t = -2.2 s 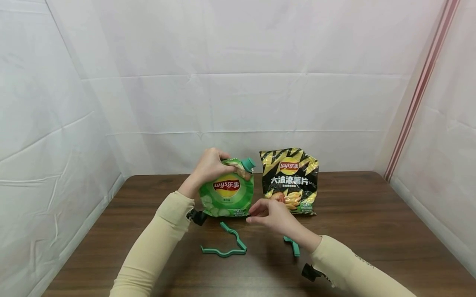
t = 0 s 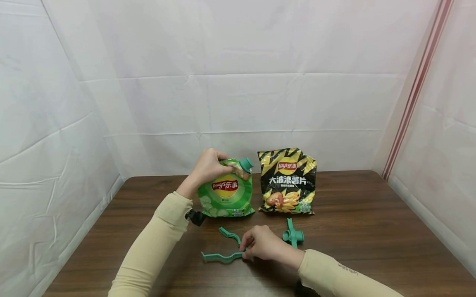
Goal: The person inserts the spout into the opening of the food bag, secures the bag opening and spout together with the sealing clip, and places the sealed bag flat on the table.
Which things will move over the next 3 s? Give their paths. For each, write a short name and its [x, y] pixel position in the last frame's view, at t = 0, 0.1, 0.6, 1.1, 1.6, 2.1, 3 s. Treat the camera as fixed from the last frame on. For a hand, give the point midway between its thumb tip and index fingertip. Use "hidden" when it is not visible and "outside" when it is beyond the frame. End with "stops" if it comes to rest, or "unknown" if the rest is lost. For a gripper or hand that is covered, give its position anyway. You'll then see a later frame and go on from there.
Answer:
teal sealing clip: [231, 249] [231, 247] [236, 239] [249, 224] [257, 209] [262, 196] [252, 175]
right hand: [238, 249] [239, 248] [246, 240] [259, 226] [267, 215] [272, 205] [261, 187]

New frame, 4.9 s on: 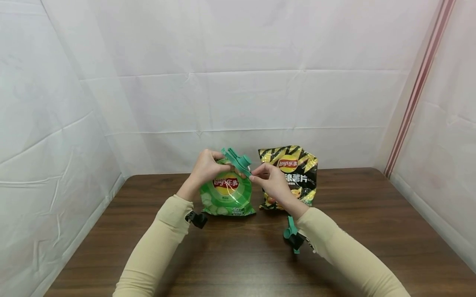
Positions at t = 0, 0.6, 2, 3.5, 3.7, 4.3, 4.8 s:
left hand: [227, 167] [225, 167] [226, 154] stops
right hand: [246, 174] [243, 170] [241, 173] [232, 168] stops

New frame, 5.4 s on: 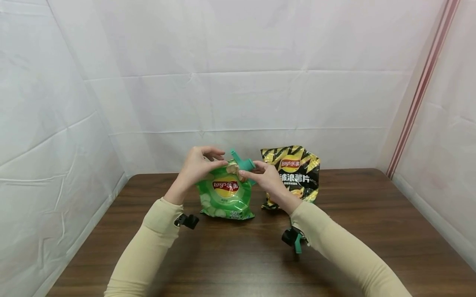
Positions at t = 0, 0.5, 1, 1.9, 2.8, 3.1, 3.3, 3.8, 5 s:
teal sealing clip: [242, 164] [244, 167] [244, 168] [242, 165] [241, 162] [241, 162] [241, 163] [242, 168] [240, 174]
teal capped spout: [249, 164] [249, 164] [249, 164] [248, 161] [247, 159] [245, 161] [245, 162] [245, 167] [243, 174]
left hand: [223, 158] [209, 162] [200, 175] [197, 177] [197, 182] stops
right hand: [238, 167] [240, 177] [238, 190] [238, 189] [240, 186] [240, 186] [240, 186] [240, 187] [236, 191]

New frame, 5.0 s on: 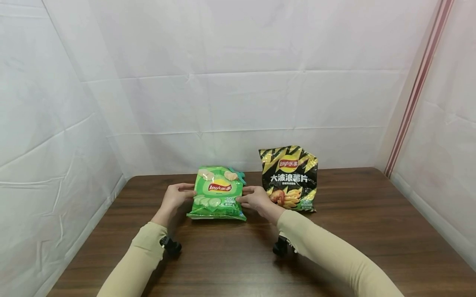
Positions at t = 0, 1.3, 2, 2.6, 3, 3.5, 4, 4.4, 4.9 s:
teal sealing clip: [297, 242] [297, 242] [297, 242] [297, 242] [297, 242] [295, 234] [294, 236] [292, 238] [291, 228]
left hand: [193, 186] [208, 182] [239, 189] [255, 198] stops
right hand: [235, 192] [243, 197] [274, 202] [289, 213] [293, 222] [291, 226] [290, 229] [288, 229] [289, 218]

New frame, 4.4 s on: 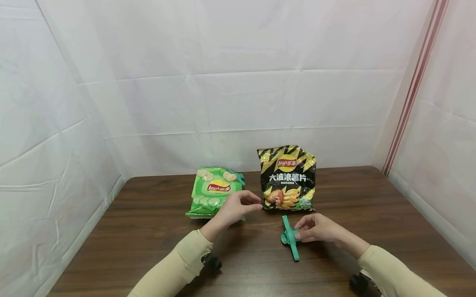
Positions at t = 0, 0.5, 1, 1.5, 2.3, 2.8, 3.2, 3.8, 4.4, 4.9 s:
teal sealing clip: [291, 238] [289, 227] [288, 218] [286, 211] [282, 211] [281, 209] [279, 207] stops
teal capped spout: [290, 237] [289, 226] [287, 217] [285, 211] [282, 210] [281, 207] [281, 202] stops
left hand: [256, 201] [257, 200] [262, 197] [265, 193] [264, 196] [261, 198] [258, 198] [259, 198] [257, 198] [255, 198]
right hand: [287, 228] [287, 218] [285, 208] [281, 201] [277, 199] [276, 196] stops

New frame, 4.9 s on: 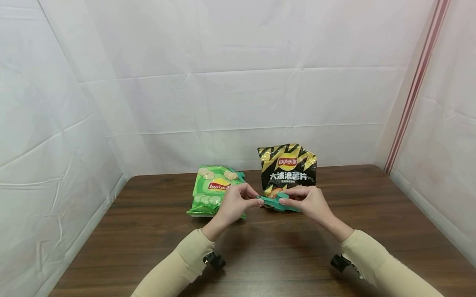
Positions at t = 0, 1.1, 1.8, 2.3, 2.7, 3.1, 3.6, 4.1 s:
teal sealing clip: [277, 205] [271, 209] [272, 216] [279, 228] [280, 232] [284, 230] [287, 231] [287, 233]
teal capped spout: [282, 199] [276, 203] [273, 207] [280, 205] [286, 205] [289, 205] stops
left hand: [255, 197] [252, 207] [250, 216] [252, 226] [254, 228] [257, 229] [259, 232] [259, 233]
right hand: [274, 194] [270, 198] [265, 201] [272, 197] [278, 195] [282, 195] [284, 195] [286, 195]

